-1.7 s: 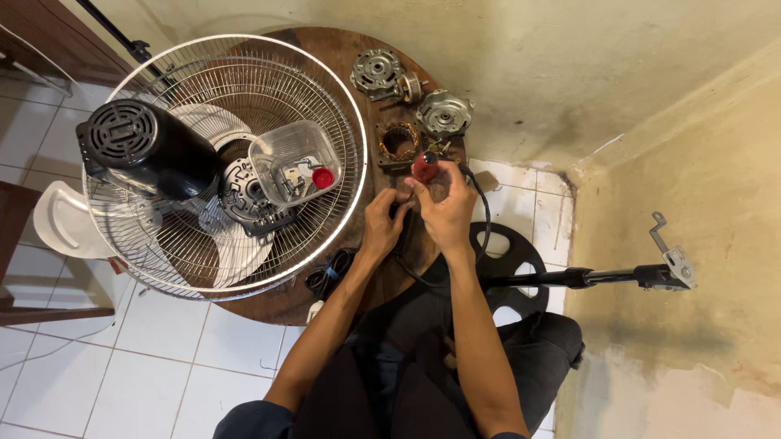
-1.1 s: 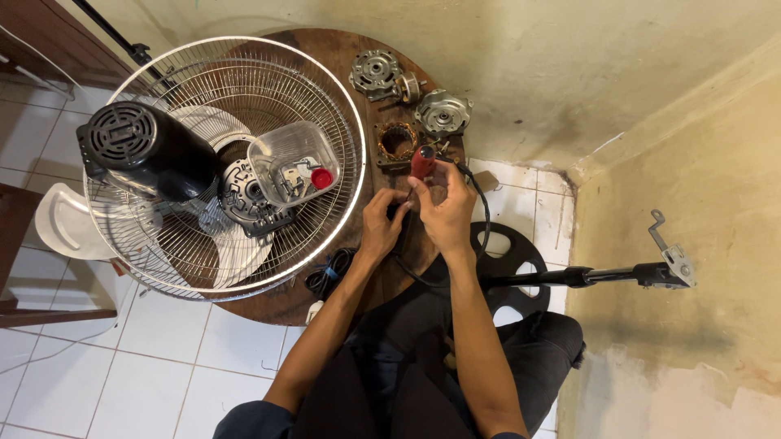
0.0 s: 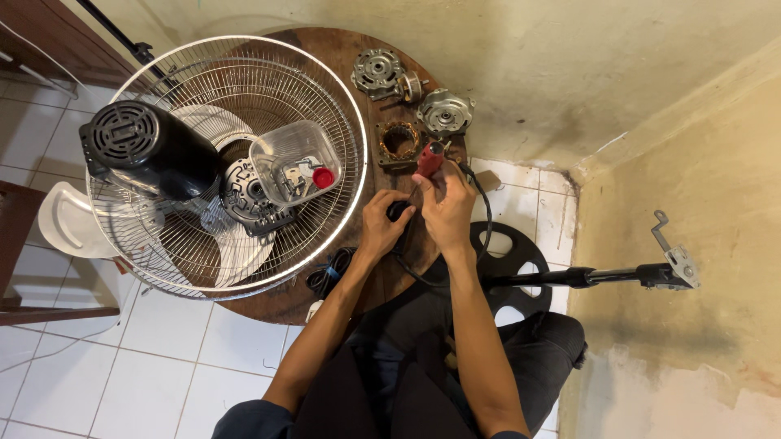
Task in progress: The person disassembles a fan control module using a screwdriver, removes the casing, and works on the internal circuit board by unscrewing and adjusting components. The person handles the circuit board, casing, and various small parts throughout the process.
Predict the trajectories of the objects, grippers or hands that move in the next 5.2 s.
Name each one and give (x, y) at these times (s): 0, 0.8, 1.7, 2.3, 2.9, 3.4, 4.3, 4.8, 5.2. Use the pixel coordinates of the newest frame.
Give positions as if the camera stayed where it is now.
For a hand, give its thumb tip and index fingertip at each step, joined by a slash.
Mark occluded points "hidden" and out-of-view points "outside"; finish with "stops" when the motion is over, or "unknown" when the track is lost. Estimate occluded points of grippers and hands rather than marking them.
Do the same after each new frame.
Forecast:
red-handled screwdriver: (428, 163) (416, 166) (420, 169) (420, 170) (415, 168) (413, 172) (423, 166) stops
right hand: (415, 175)/(427, 166) (411, 180)/(412, 165) (412, 182)/(421, 162) (406, 180)/(414, 169) (402, 182)/(408, 163) (405, 184)/(409, 170) (408, 179)/(421, 164) stops

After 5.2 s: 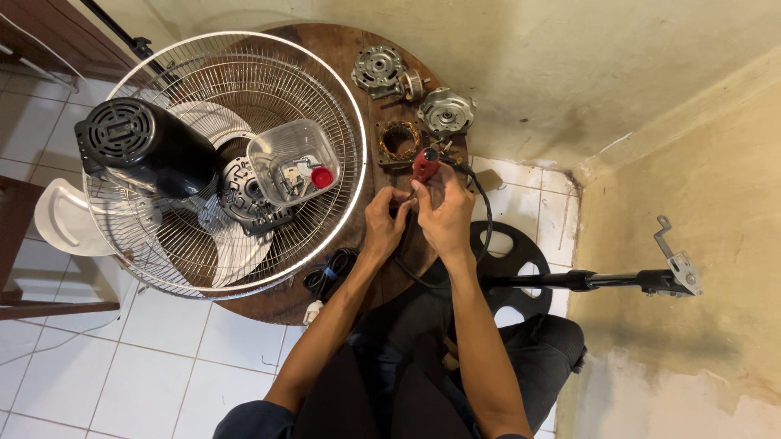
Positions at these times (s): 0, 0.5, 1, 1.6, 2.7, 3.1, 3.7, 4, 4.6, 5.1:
right hand: (416, 181)/(424, 164) (406, 181)/(418, 165) (412, 180)/(426, 163) (411, 179)/(425, 166) (410, 180)/(429, 165) (420, 178)/(423, 165) (412, 180)/(426, 170) (407, 184)/(418, 181) (407, 182)/(420, 173) (416, 183)/(419, 169)

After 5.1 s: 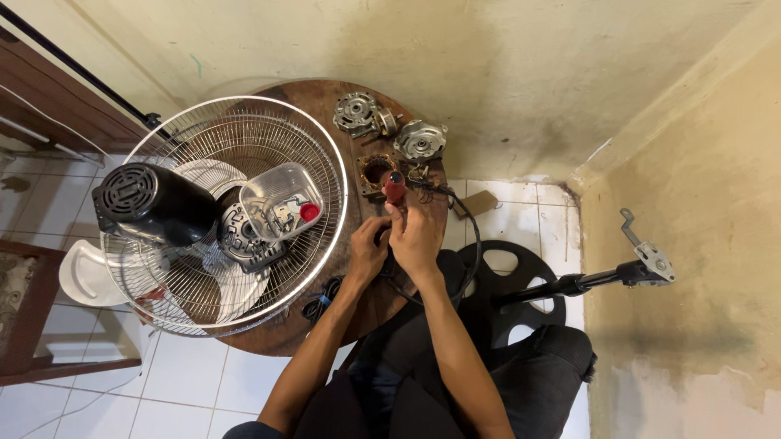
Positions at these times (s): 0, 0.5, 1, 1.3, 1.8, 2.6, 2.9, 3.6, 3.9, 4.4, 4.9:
red-handled screwdriver: (394, 190) (374, 197) (393, 188) (395, 194) (402, 196) (402, 193) (400, 197) (408, 202) (404, 199) (387, 197) (394, 195)
right hand: (387, 204)/(389, 191) (373, 212)/(385, 199) (392, 204)/(399, 195) (380, 207)/(396, 199) (390, 204)/(394, 194) (394, 204)/(396, 189) (386, 205)/(398, 198) (386, 205)/(396, 188) (385, 204)/(403, 189) (379, 208)/(388, 194) (378, 208)/(393, 195)

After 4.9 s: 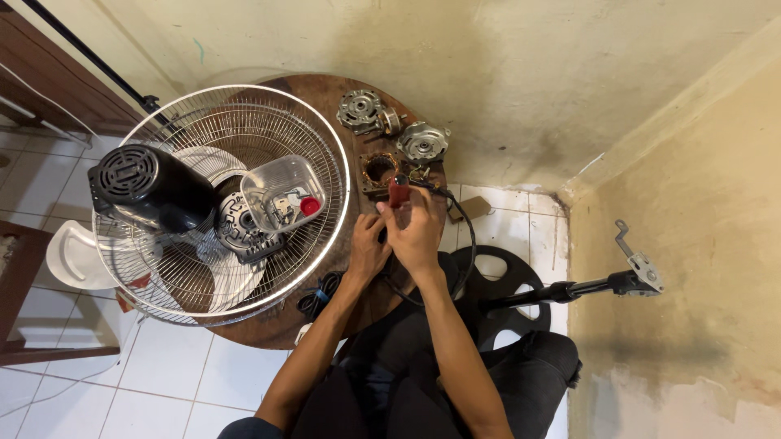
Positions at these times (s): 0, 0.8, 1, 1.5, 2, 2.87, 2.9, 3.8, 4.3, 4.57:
left hand: (393, 234)/(389, 218) (394, 232)/(388, 218) (394, 233)/(389, 218) (394, 232)/(390, 217) (385, 227)/(390, 215) (386, 223)/(385, 223) (386, 223)/(384, 223) (401, 213)/(389, 175) (409, 207)/(396, 190) (404, 206)/(403, 175)
right hand: (381, 206)/(396, 195) (386, 199)/(397, 189) (396, 197)/(403, 189) (380, 200)/(396, 189) (380, 204)/(395, 191) (387, 205)/(392, 188) (388, 205)/(393, 188) (396, 214)/(386, 213) (391, 224)/(390, 217) (389, 223)/(389, 219)

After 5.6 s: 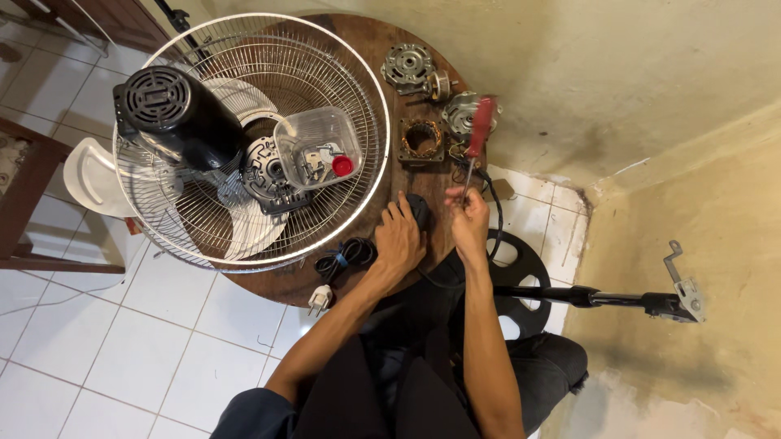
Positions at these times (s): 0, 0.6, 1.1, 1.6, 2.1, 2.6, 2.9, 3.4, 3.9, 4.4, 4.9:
red-handled screwdriver: (476, 144) (473, 151) (445, 141) (450, 138) (484, 143) (526, 145) (521, 140) (457, 119) (439, 124) (432, 129) (464, 122)
black fan control module: (415, 213) (416, 196) (423, 185) (415, 180) (447, 185) (481, 182) (478, 178) (450, 169) (446, 167) (447, 170) (460, 175)
clear plastic container of small parts: (317, 148) (317, 148) (317, 148) (322, 146) (378, 151) (431, 170) (432, 168) (423, 162) (420, 167) (420, 173) (425, 189)
bundled black power cord with white plug: (344, 260) (344, 260) (360, 244) (376, 229) (404, 230) (443, 238) (447, 237) (449, 241) (448, 241) (448, 243) (449, 247)
left hand: (425, 239)/(397, 192) (430, 218)/(396, 171) (430, 219)/(395, 151) (339, 182)/(345, 167) (382, 197)/(393, 184) (420, 209)/(433, 203) (421, 211)/(432, 205) (420, 208)/(429, 205) (418, 212)/(428, 208) (416, 213)/(425, 209) (415, 226)/(426, 217)
right hand: (451, 201)/(447, 193) (435, 189)/(434, 195) (442, 183)/(423, 185) (442, 176)/(421, 169) (478, 181)/(460, 169) (506, 176)/(490, 168) (487, 165)/(483, 166) (435, 164)/(470, 141) (433, 168)/(465, 142) (431, 169)/(461, 145) (464, 165)/(463, 152)

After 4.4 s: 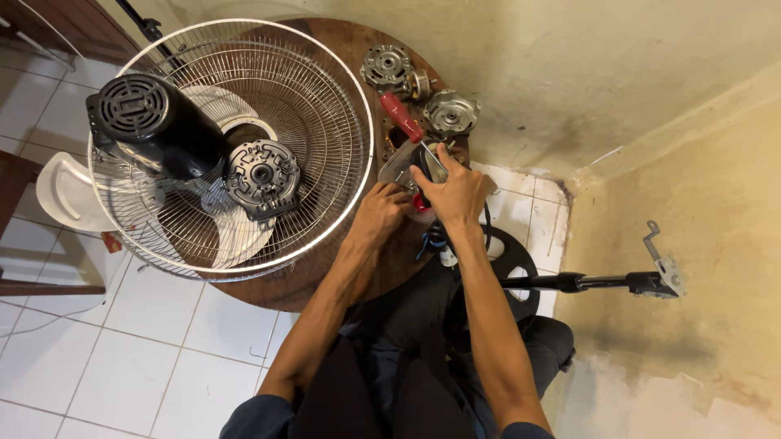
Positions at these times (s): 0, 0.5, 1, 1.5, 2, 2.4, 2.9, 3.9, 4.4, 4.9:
red-handled screwdriver: (412, 129) (443, 120) (427, 128) (481, 122) (514, 156) (499, 162) (490, 165) (492, 176) (490, 180) (509, 218)
black fan control module: (430, 168) (442, 173) (430, 188) (408, 191) (399, 196) (400, 196) (399, 194) (405, 190) (409, 190) (418, 183)
clear plastic container of small parts: (403, 173) (409, 189) (429, 197) stops
bundled black power cord with white plug: (434, 239) (436, 242) (412, 246) stops
left hand: (401, 212)/(410, 208) (401, 226)/(411, 216) (427, 186)/(424, 159) (409, 189)/(405, 155) (404, 192)/(403, 158) (403, 194)/(403, 162) (402, 191)/(407, 162) (418, 181)/(413, 163) (421, 180)/(419, 165) (433, 192)/(422, 158)
right hand: (413, 168)/(442, 144) (445, 162)/(444, 150) (456, 172)/(435, 169) (475, 158)/(465, 152) (471, 160)/(474, 158) (458, 166)/(462, 161) (455, 165)/(485, 149) (479, 176)/(530, 159) (546, 181)/(513, 165) (514, 222)/(511, 216)

